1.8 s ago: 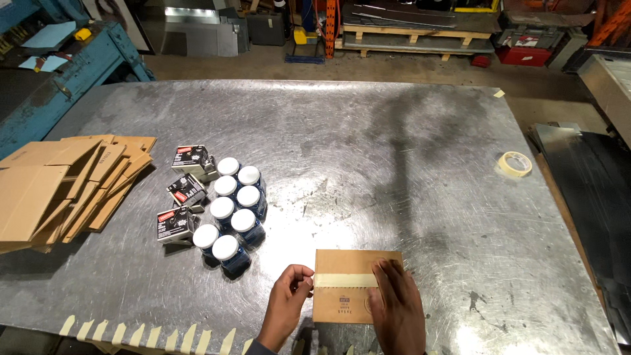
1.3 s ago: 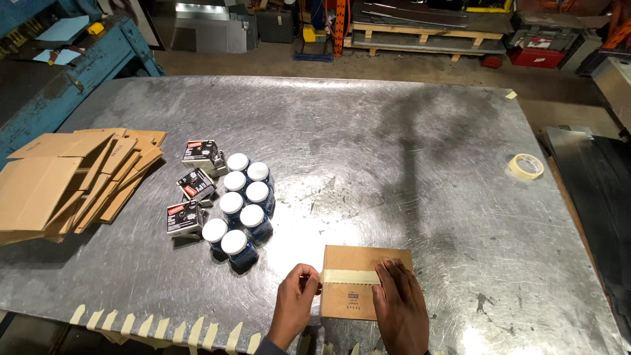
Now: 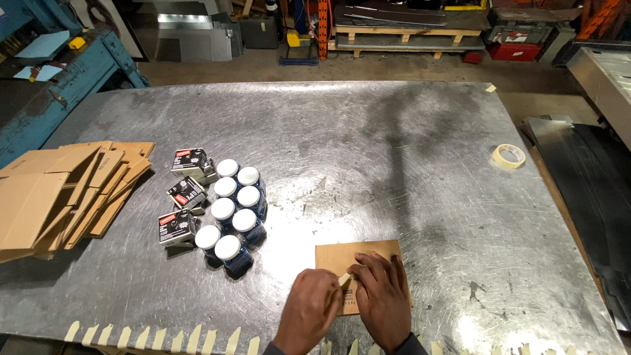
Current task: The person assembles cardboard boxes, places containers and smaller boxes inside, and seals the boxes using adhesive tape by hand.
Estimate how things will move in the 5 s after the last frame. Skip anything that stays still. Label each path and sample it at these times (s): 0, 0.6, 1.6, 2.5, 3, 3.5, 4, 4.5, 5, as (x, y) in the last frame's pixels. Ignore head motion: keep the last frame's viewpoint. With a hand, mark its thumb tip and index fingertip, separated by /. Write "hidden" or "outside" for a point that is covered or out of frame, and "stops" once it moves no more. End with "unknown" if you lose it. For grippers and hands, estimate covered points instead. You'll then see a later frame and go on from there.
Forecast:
strip of masking tape: (344, 280) (428, 267) (394, 288) outside outside outside outside (63, 346) (61, 347)
left hand: (337, 290)/(338, 291) (365, 315)/(354, 273) (377, 334)/(365, 295) outside outside outside outside outside (98, 344)/(61, 346)
right hand: (361, 283)/(351, 272) (438, 269)/(435, 268) (383, 313)/(389, 299) (158, 328)/(160, 326) (79, 343)/(87, 340) (73, 331)/(81, 327) (72, 332)/(74, 326) (71, 327)/(85, 310) (68, 327)/(83, 311)

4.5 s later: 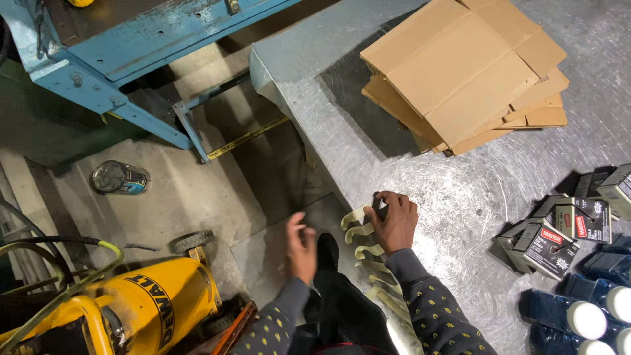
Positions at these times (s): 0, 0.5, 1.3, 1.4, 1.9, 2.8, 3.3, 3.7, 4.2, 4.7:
strip of masking tape: (352, 217) (352, 218) (366, 213) stops
left hand: (309, 231)/(305, 218) (373, 246)/(349, 214) (397, 318)/(393, 279) (422, 349)/(421, 308) outside outside outside outside outside (403, 340)/(396, 307)
right hand: (365, 207)/(378, 199) (366, 206)/(376, 199) (435, 319)/(436, 304) outside/(462, 344) outside outside outside outside outside outside

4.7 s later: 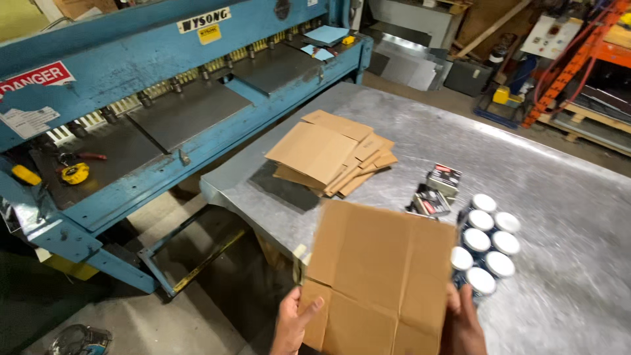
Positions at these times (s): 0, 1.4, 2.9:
small brown cardboard box: (380, 279) (323, 156) (329, 142)
left hand: (322, 298)/(320, 289) (314, 200)/(327, 170) (361, 253)/(367, 248)
right hand: (465, 287)/(430, 268) (341, 191)/(344, 192) (443, 340)/(438, 335)

